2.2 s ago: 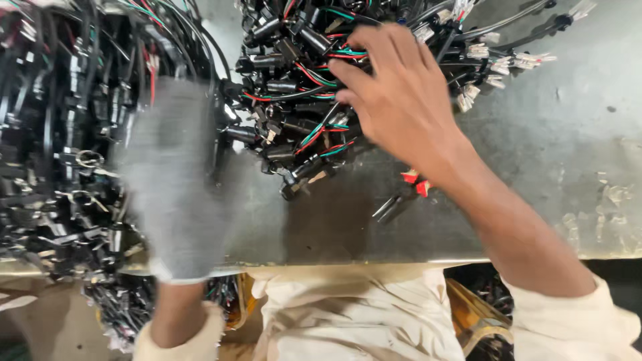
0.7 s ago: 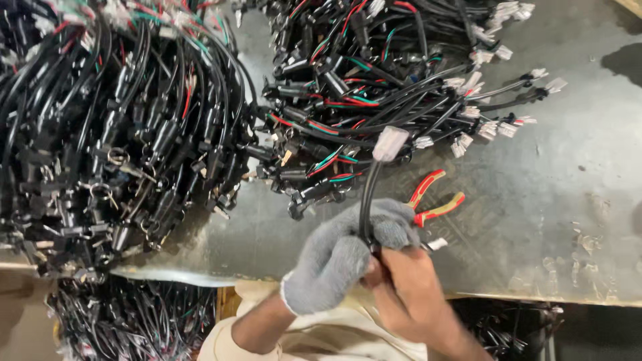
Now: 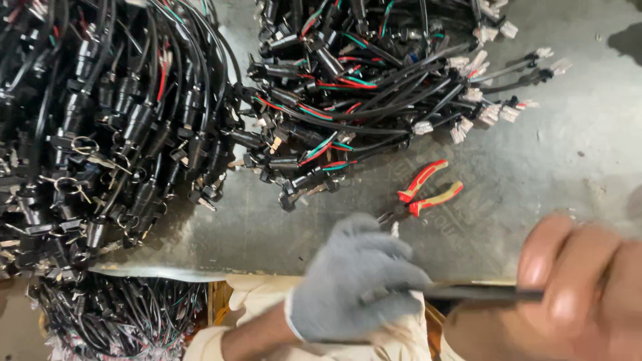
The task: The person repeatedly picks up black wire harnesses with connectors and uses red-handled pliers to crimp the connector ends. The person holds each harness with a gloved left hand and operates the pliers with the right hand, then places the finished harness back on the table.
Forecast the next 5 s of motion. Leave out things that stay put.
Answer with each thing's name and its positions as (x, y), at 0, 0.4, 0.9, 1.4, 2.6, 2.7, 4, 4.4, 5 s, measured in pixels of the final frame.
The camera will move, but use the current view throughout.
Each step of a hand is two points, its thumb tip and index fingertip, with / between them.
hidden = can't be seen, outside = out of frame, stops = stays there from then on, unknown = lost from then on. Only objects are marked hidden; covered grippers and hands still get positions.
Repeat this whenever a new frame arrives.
red and yellow pliers: (416, 199) (416, 199) (416, 199) (416, 199) (416, 199) (416, 199) (392, 232) (388, 233) (396, 246)
black wire harness with key switch: (451, 293) (320, 182) (288, 238) (289, 240) (303, 256) (295, 236) (403, 210) (396, 189) (407, 192)
left hand: (420, 310)/(414, 281) (349, 225)/(352, 204) (355, 245)/(345, 226) (369, 236)/(356, 225) (365, 299)/(377, 272) (376, 276)/(379, 256) (352, 235)/(363, 213) (367, 256)/(350, 195) (366, 262)/(356, 210)
right hand: outside/(620, 289) (354, 245)/(355, 229) (385, 236)/(376, 213) (385, 245)/(379, 216) (378, 281)/(359, 241) (374, 277)/(360, 242) (367, 226)/(386, 218) (375, 242)/(382, 218) (388, 253)/(397, 232)

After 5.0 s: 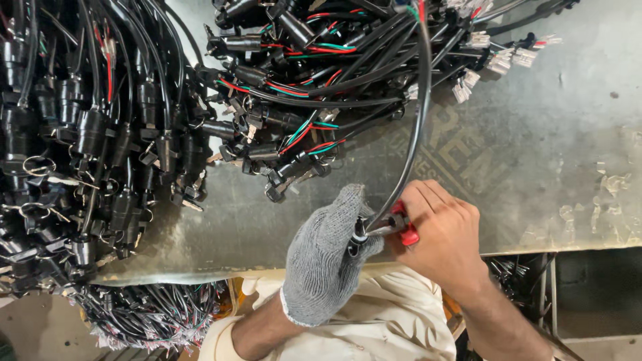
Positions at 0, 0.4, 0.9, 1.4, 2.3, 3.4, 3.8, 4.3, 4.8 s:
red and yellow pliers: (402, 225) (397, 222) (402, 233) (396, 176) (411, 175) stops
black wire harness with key switch: (409, 165) (408, 153) (424, 205) (90, 147) hidden hidden hidden hidden hidden
black wire harness with key switch: hidden hidden hidden hidden (403, 164) (327, 182) (514, 319) (312, 177) (282, 214)
left hand: (371, 245)/(353, 193) (352, 230)/(355, 190) (366, 275)/(379, 214) (134, 193)/(65, 154) (381, 227)/(377, 188) (365, 218)/(380, 209) (441, 303)/(444, 298) (349, 213)/(347, 193) (368, 229)/(341, 169)
right hand: (395, 230)/(403, 208) (382, 216)/(399, 210) (362, 226)/(383, 211) (368, 195)/(387, 139) (415, 182)/(414, 153) (409, 227)/(419, 206) outside (365, 226)/(347, 208) (392, 220)/(385, 196)

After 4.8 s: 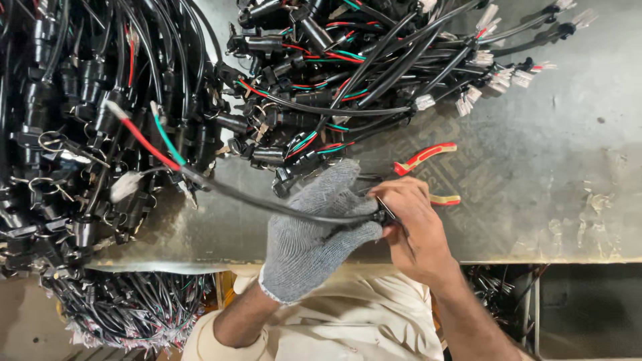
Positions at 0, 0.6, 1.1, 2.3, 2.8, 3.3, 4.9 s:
red and yellow pliers: (413, 174) (413, 174) (413, 174) (429, 182) (396, 217) (397, 219) (389, 230)
black wire harness with key switch: (286, 211) (316, 147) (311, 173) (412, 158) (431, 191) (407, 175) (423, 171)
left hand: (369, 229)/(347, 171) (376, 221)/(364, 176) (366, 243)/(380, 212) (363, 212)/(372, 204) (350, 226)/(360, 179) (373, 253)/(356, 180) (370, 242)/(363, 185)
right hand: (389, 225)/(385, 201) (383, 219)/(370, 205) (363, 231)/(366, 225) (407, 203)/(423, 170) (381, 225)/(386, 199) (383, 227)/(382, 200) (372, 233)/(385, 211)

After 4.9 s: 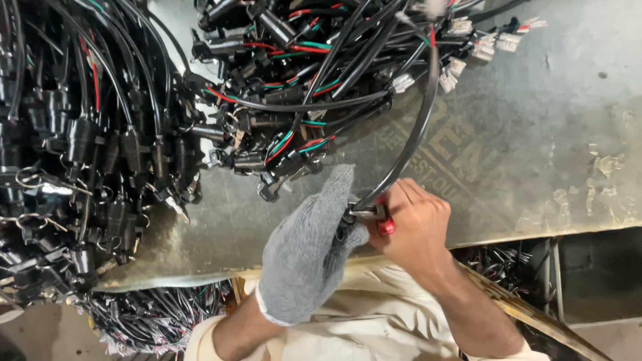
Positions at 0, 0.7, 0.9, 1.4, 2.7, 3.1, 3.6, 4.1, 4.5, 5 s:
red and yellow pliers: (382, 219) (389, 160) (402, 150) stops
black wire harness with key switch: (406, 155) (138, 163) hidden hidden hidden hidden hidden hidden hidden hidden
black wire harness with key switch: hidden hidden hidden (392, 170) (442, 260) (459, 249) (284, 199) (273, 208) (271, 219) (287, 164)
left hand: (360, 236)/(344, 178) (185, 198)/(118, 150) (151, 140)/(31, 91) (363, 239)/(352, 196) (437, 287)/(413, 230) (402, 272)/(395, 249) (339, 204)/(333, 186) (356, 227)/(342, 198) (357, 234)/(349, 214) (347, 207)/(314, 165)
right hand: (369, 223)/(379, 199) (367, 182)/(393, 130) (315, 115)/(307, 78) (488, 92)/(498, 84) (447, 310)/(494, 289) outside/(634, 227) (368, 220)/(361, 196) (366, 219)/(365, 187) (360, 228)/(358, 192) (360, 218)/(352, 200)

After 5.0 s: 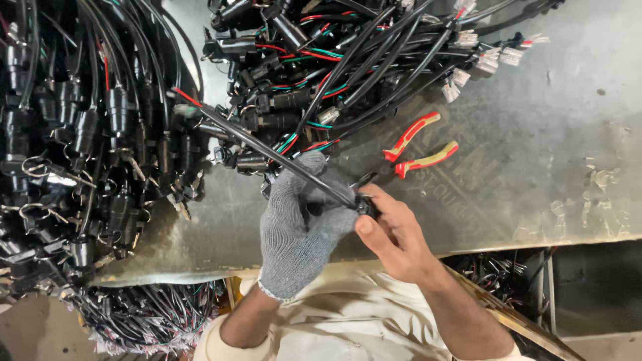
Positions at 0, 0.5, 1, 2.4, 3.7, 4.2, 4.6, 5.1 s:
red and yellow pliers: (406, 156) (406, 156) (406, 156) (377, 209) (372, 227) (368, 218) (406, 172) (415, 170)
black wire harness with key switch: (291, 166) (282, 184) (303, 180) (388, 191) (399, 170) (377, 160) (30, 111) (26, 113)
left hand: (349, 211)/(318, 168) (354, 247)/(361, 208) (353, 233)/(357, 228) (338, 246)/(336, 193) (353, 239)/(336, 176) (344, 229)/(327, 182) (187, 176)/(104, 129) (265, 199)/(256, 186)
right hand: (361, 223)/(352, 205) (356, 232)/(342, 218) (355, 240)/(338, 215) (347, 208)/(377, 200) (365, 227)/(375, 211) (363, 224)/(372, 198) (363, 197)/(413, 140) (381, 192)/(418, 162)

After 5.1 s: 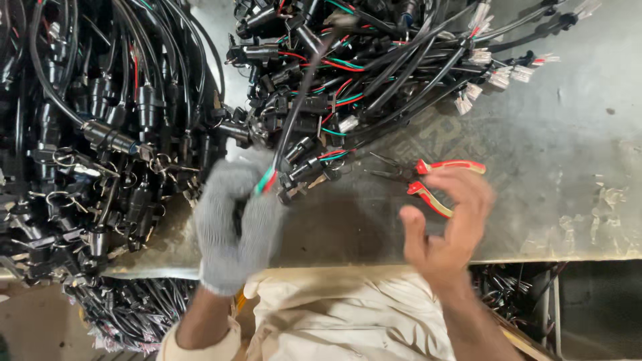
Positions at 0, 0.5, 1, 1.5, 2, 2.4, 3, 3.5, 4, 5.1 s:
red and yellow pliers: (426, 179) (426, 179) (426, 179) (426, 179) (426, 179) (426, 179) (426, 179) (426, 179) (426, 179) (391, 221)
black wire harness with key switch: (281, 150) (348, 260) (265, 197) (466, 295) (278, 189) (291, 211) (283, 196) (257, 217) (275, 167) (419, 161)
left hand: (280, 200)/(273, 187) (373, 230)/(368, 209) (330, 226)/(343, 207) (424, 333)/(435, 317) (332, 207)/(330, 186) (347, 221)/(342, 201) (361, 226)/(359, 200) (339, 237)/(345, 216) (341, 234)/(348, 229) (350, 245)/(357, 207)
right hand: (393, 199)/(429, 172) (359, 287)/(339, 284) (382, 237)/(379, 220) outside/(616, 303) (365, 219)/(379, 184) (372, 232)/(380, 201) (370, 229)/(366, 207) (342, 232)/(335, 226) (341, 243)/(329, 233) (388, 232)/(384, 208)

